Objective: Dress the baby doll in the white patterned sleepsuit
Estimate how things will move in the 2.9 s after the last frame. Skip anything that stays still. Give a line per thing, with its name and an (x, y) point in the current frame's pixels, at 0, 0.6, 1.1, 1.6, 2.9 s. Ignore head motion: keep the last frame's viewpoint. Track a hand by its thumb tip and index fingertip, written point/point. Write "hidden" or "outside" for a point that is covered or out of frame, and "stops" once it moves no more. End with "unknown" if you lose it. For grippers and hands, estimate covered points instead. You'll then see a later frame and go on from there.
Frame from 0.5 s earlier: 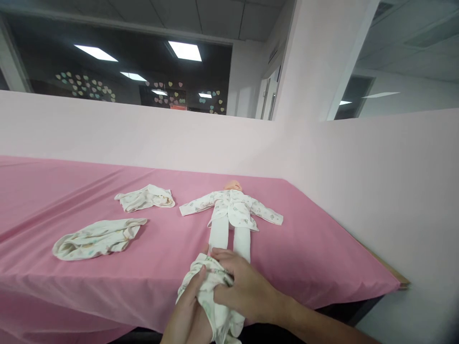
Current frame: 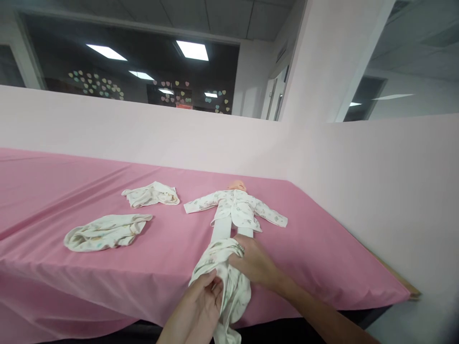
baby doll in white patterned top: (235, 212) (227, 208) (228, 210) (232, 211) (243, 206)
white patterned sleepsuit pants: (224, 274) (224, 252) (225, 250) (229, 251) (255, 252)
left hand: (217, 271)/(220, 261) (228, 262)/(221, 247) (224, 265)/(210, 241) (226, 263)/(211, 237) (244, 227)/(244, 216)
right hand: (237, 254)/(237, 254) (230, 220)/(229, 215) (246, 253)/(250, 243) (225, 299)/(229, 278) (270, 249)/(270, 246)

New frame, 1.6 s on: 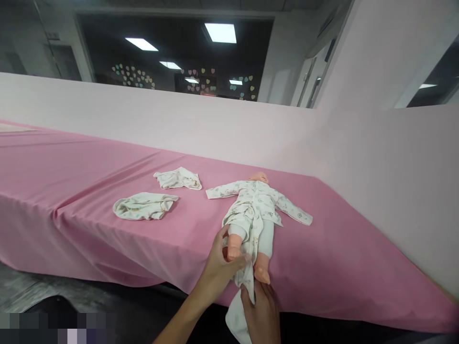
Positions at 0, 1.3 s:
baby doll in white patterned top: (255, 202) (267, 198)
white patterned sleepsuit pants: (248, 241) (277, 246)
left hand: (247, 251)/(232, 224) (267, 219)/(267, 209)
right hand: (242, 283)/(246, 265) (293, 245)/(292, 243)

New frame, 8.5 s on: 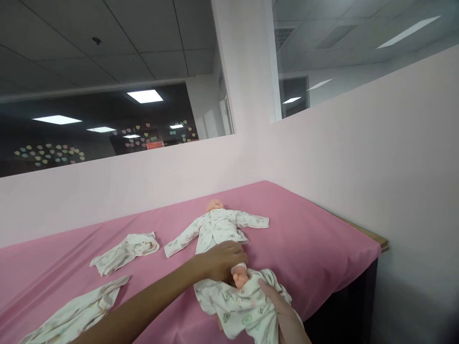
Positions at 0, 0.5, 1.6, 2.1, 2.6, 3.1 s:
white patterned sleepsuit pants: (242, 304) (245, 292) (242, 288) (234, 273) (235, 275) (220, 284)
left hand: (234, 278)/(243, 266) (242, 285)/(247, 264) (237, 284)/(244, 288) (227, 271)/(235, 260) (224, 286)/(225, 272) (205, 276)/(197, 278)

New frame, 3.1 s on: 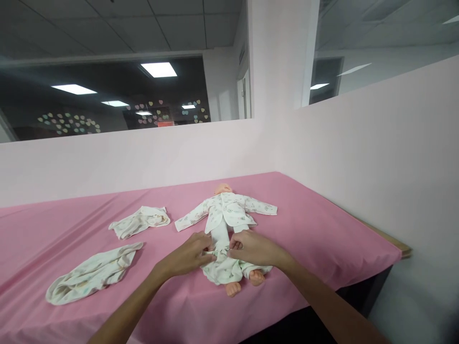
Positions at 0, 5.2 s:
baby doll in white patterned top: (227, 212) (220, 201)
white patterned sleepsuit pants: (231, 265) (224, 252)
left hand: (217, 255)/(209, 255) (208, 195)/(222, 198)
right hand: (231, 254)/(234, 254) (211, 206)/(215, 208)

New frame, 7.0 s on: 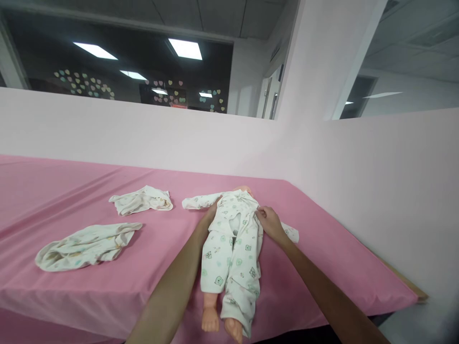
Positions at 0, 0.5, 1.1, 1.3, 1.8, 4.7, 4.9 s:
baby doll in white patterned top: (238, 203) (236, 216) stops
white patterned sleepsuit pants: (232, 256) (232, 257) (231, 259) (231, 259) (231, 259) (229, 268) (230, 268)
left hand: (225, 195)/(229, 199) (220, 204)/(217, 209) (210, 200)/(212, 200) (213, 207)/(213, 207) (204, 220)/(206, 220) unknown
right hand: (257, 210)/(256, 211) (258, 213)/(258, 211) (261, 199)/(258, 200) (261, 217)/(261, 214) (267, 234)/(268, 239) (260, 246)/(258, 250) (258, 241)/(254, 243)

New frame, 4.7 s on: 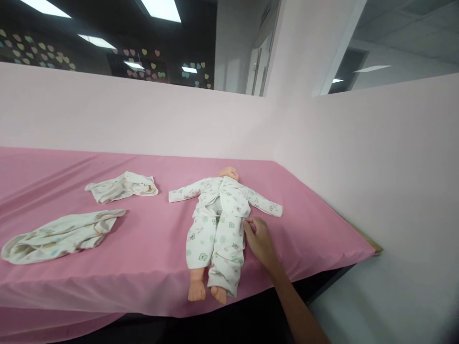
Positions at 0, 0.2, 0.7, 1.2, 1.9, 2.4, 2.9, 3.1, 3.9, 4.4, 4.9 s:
right hand: (246, 221)/(244, 225) (243, 216)/(241, 219) (220, 206)/(223, 214) (234, 209)/(239, 220) (244, 200)/(242, 202) stops

